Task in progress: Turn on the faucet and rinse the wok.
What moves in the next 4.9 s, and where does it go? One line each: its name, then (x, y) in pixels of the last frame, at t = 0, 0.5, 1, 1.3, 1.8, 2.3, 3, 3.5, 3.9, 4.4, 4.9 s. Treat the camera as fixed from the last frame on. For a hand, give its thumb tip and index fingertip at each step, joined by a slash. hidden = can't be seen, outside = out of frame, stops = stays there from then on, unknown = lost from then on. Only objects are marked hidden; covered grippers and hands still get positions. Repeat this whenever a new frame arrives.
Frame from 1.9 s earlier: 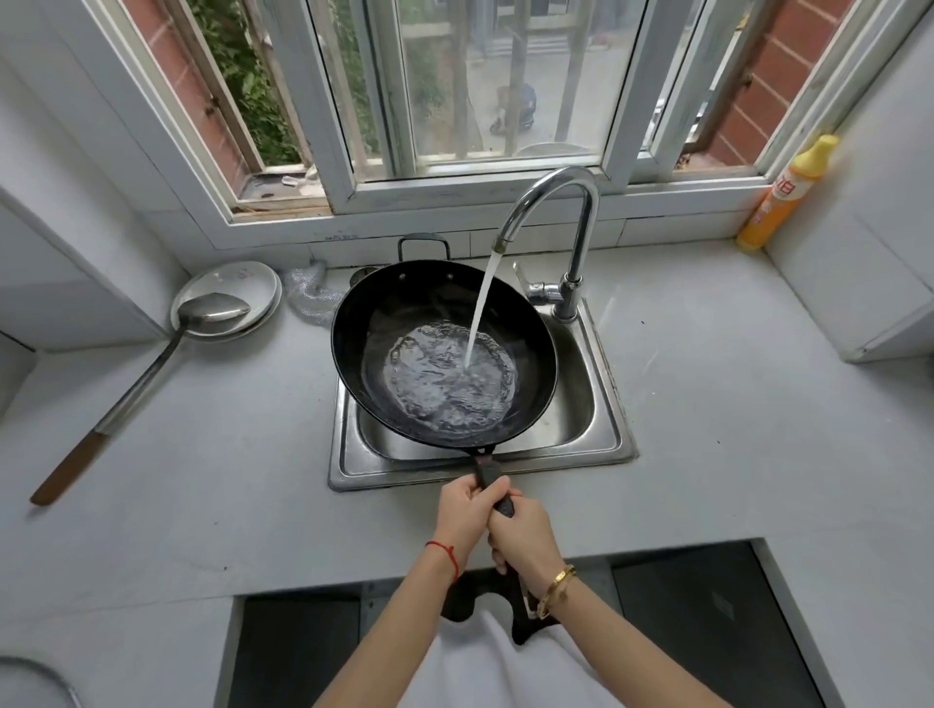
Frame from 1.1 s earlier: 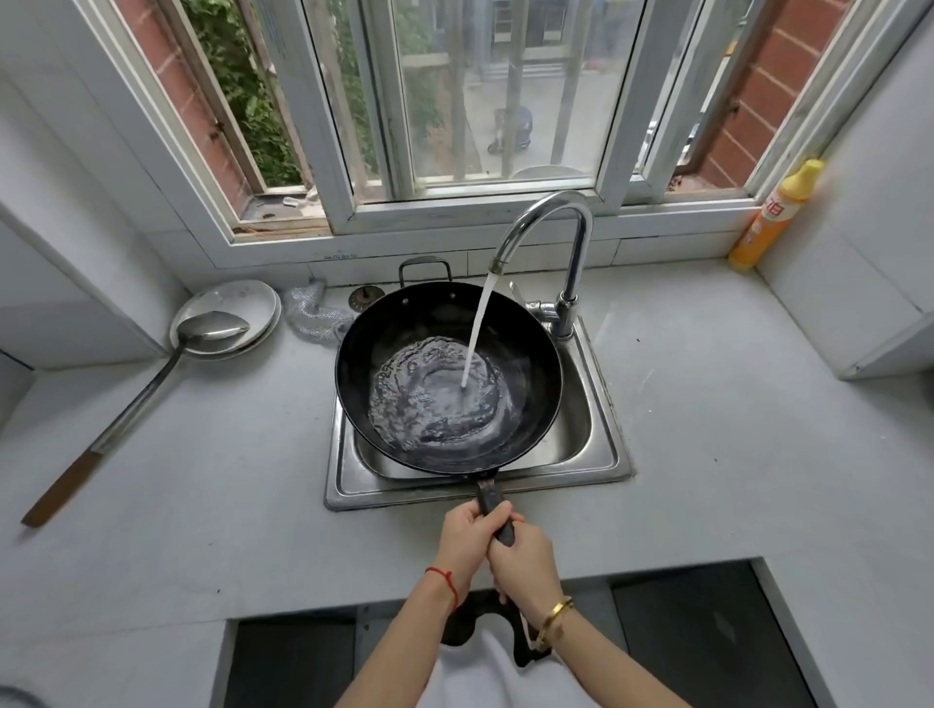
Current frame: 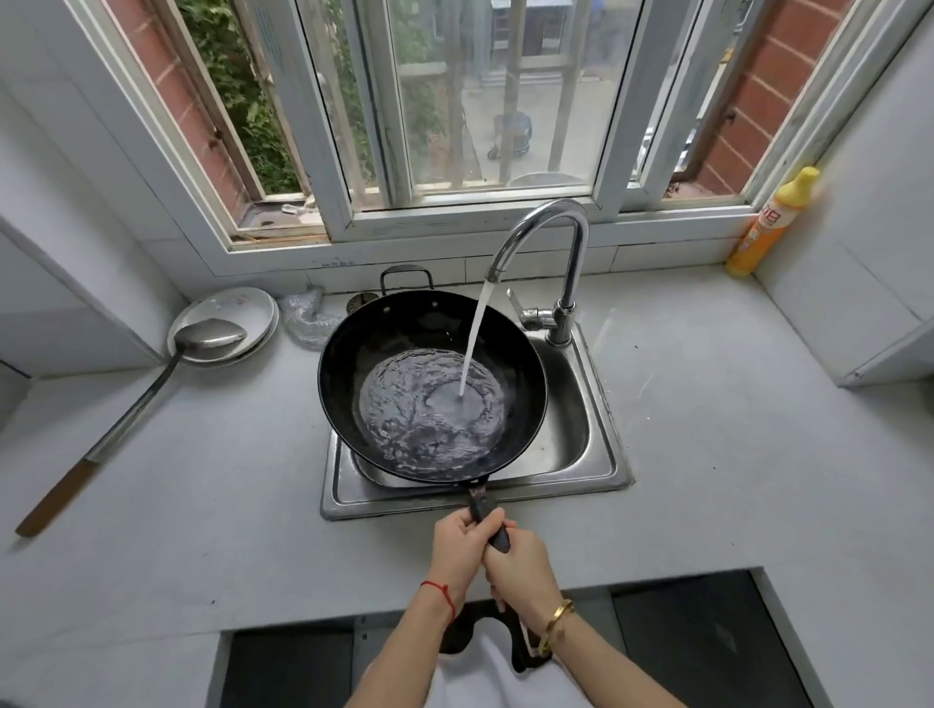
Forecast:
black wok with long handle: (433, 387) (439, 387) (424, 387) (401, 376) (395, 360) (403, 347) (421, 351) (403, 355) (423, 363) (455, 363) (468, 362)
left hand: (501, 517)/(506, 525) (500, 508)/(507, 516) (497, 516)/(498, 523) (475, 510)/(471, 521) (463, 498)/(451, 516) (445, 476)/(467, 486) (469, 490)/(478, 490) (456, 489)/(460, 492) (464, 493)/(463, 488) (489, 490)/(483, 484) (501, 487)/(494, 483)
right hand: (485, 544)/(478, 550) (483, 535)/(475, 542) (482, 543)/(477, 550) (464, 541)/(456, 547) (442, 529)/(456, 546) (425, 524)/(466, 540) (456, 515)/(456, 539) (441, 524)/(450, 541) (443, 527)/(456, 544) (463, 523)/(476, 542) (471, 521)/(484, 538)

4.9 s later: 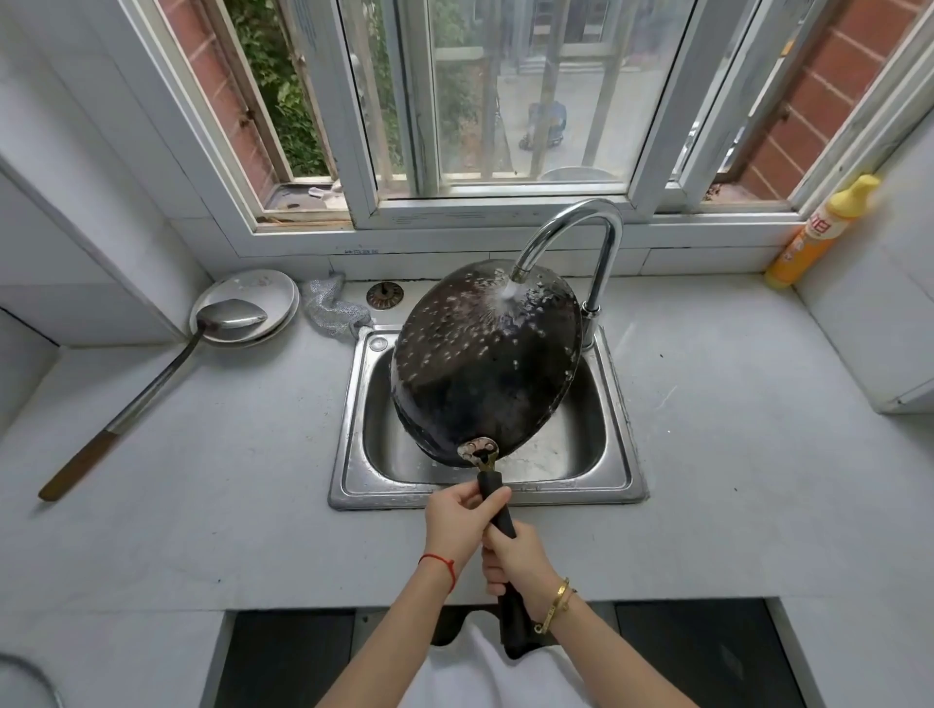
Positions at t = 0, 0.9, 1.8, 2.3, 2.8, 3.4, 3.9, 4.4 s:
black wok with long handle: (486, 362) (492, 365) (491, 369) (497, 390) (497, 379) (481, 356) (468, 373) (445, 384)
left hand: (510, 493)/(503, 488) (514, 492)/(507, 488) (511, 494)/(507, 494) (516, 523)/(514, 522) (517, 506)/(512, 509) (503, 478)/(501, 480) (496, 503)/(493, 509) (483, 522)/(489, 527)
right hand: (478, 525)/(489, 544) (480, 520)/(493, 546) (478, 527)/(490, 550) (480, 558)/(493, 585) (479, 539)/(493, 566) (472, 515)/(484, 537) (465, 538)/(476, 561) (462, 552)/(469, 580)

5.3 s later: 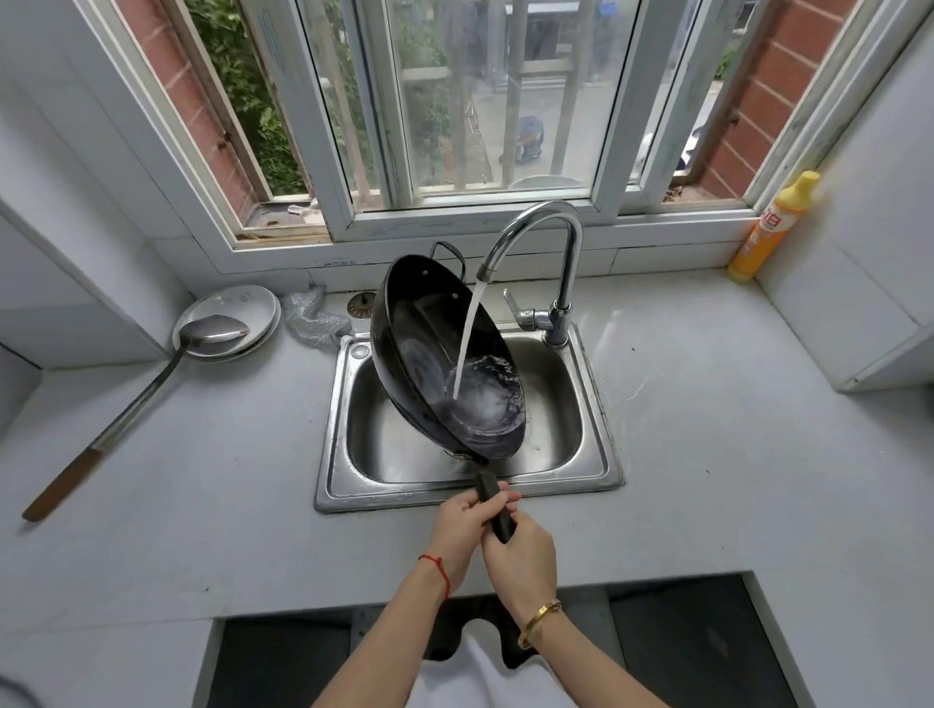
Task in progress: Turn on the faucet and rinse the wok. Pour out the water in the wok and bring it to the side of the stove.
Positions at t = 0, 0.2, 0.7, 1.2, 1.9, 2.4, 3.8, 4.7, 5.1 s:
black wok with long handle: (447, 359) (455, 361) (445, 375) (441, 386) stops
left hand: (506, 498)/(512, 491) (511, 502)/(515, 489) (484, 508)/(497, 496) (479, 521)/(491, 517) (477, 532)/(484, 525) stops
right hand: (489, 522)/(485, 531) (492, 518)/(495, 526) (465, 535)/(465, 552) (457, 541)/(458, 547) (525, 454)/(516, 466) (515, 323)/(500, 323) (495, 505)/(504, 522) (459, 554)/(458, 571) (457, 551)/(457, 562)

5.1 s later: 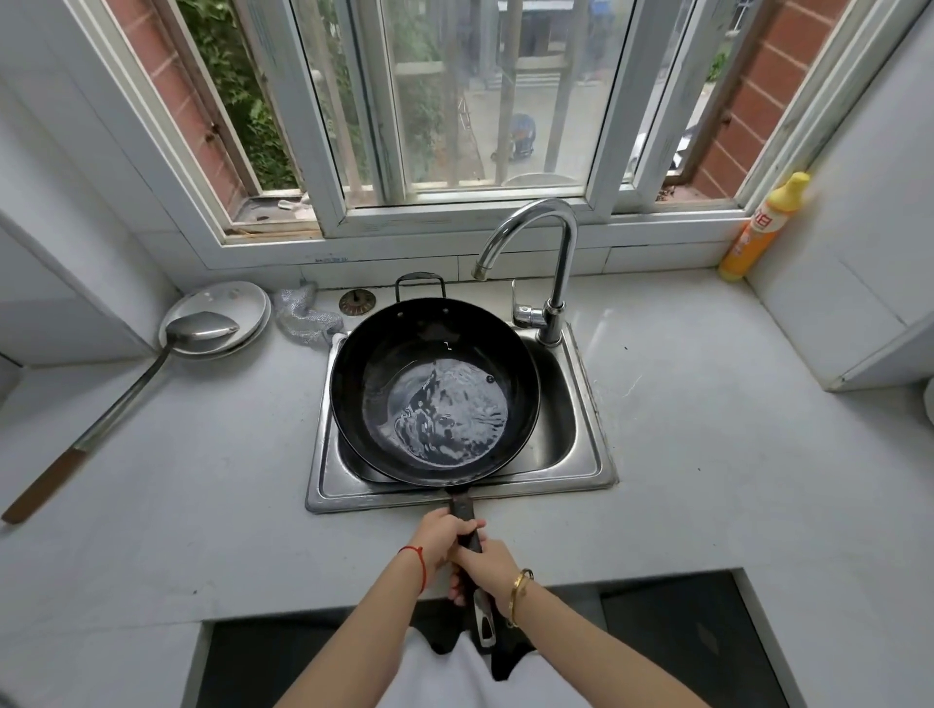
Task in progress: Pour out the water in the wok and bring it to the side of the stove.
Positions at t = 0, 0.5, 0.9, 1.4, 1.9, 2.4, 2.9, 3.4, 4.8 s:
black wok with long handle: (435, 391) (436, 393) (435, 393) (426, 386) (448, 395) (432, 379) (443, 378) (423, 376) (411, 338)
left hand: (474, 533)/(475, 527) (475, 512)/(483, 517) (486, 506)/(498, 510) (479, 504)/(483, 517) (494, 506)/(501, 516) (496, 507)/(499, 518) (497, 494)/(503, 503) (489, 498)/(495, 503) (462, 474)/(460, 491)
right hand: (451, 550)/(450, 561) (460, 539)/(460, 563) (469, 535)/(470, 557) (458, 548)/(462, 559) (472, 546)/(473, 557) (477, 542)/(483, 564) (478, 534)/(482, 551) (474, 540)/(481, 558) (433, 500)/(464, 544)

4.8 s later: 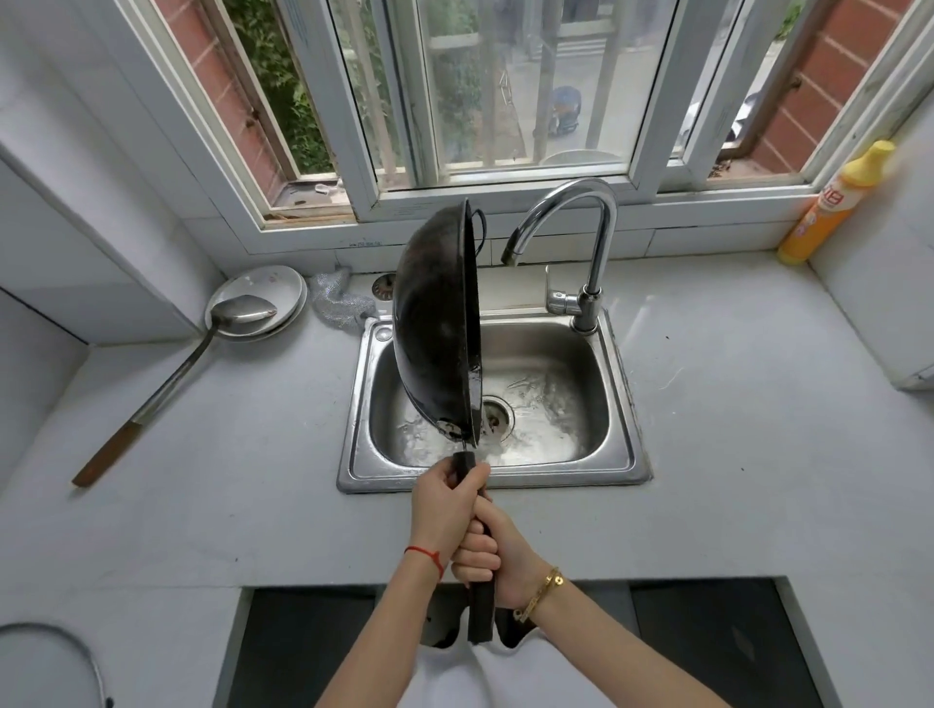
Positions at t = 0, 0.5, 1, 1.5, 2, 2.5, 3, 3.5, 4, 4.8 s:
black wok with long handle: (438, 326) (427, 290) (423, 312) (425, 311) (429, 314) (408, 323) (321, 379) (308, 464) (552, 527) outside
left hand: (487, 465)/(484, 481) (460, 442)/(453, 462) (461, 467)/(454, 488) (463, 468)/(458, 488) (469, 470)/(463, 491) (476, 483)/(476, 511) (429, 547)/(432, 545) (394, 698)/(401, 686) outside outside
right hand: (457, 489)/(486, 535) (426, 480)/(461, 528) (421, 510)/(466, 548) (425, 515)/(464, 557) (429, 516)/(470, 556) (432, 530)/(484, 571) (390, 614)/(399, 623) outside outside outside

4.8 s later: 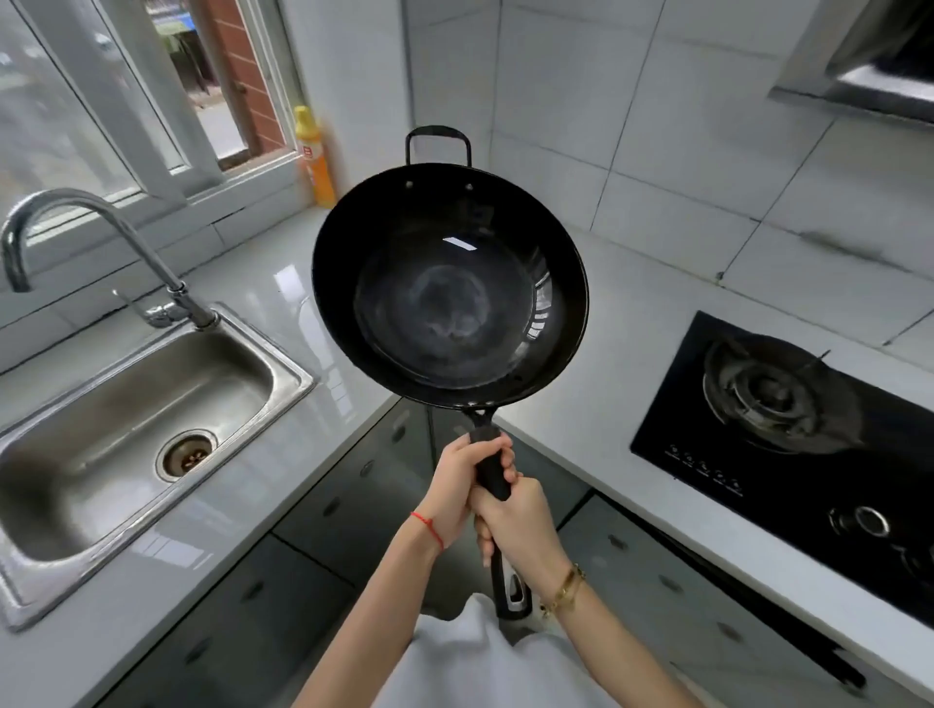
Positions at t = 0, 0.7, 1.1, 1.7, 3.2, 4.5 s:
black wok with long handle: (451, 286) (545, 275) (661, 325) outside outside outside
left hand: (509, 444)/(507, 443) (541, 442)/(541, 441) (606, 504)/(611, 505) outside outside outside
right hand: (474, 493)/(480, 509) (498, 477)/(497, 491) (550, 524)/(543, 544) outside outside outside

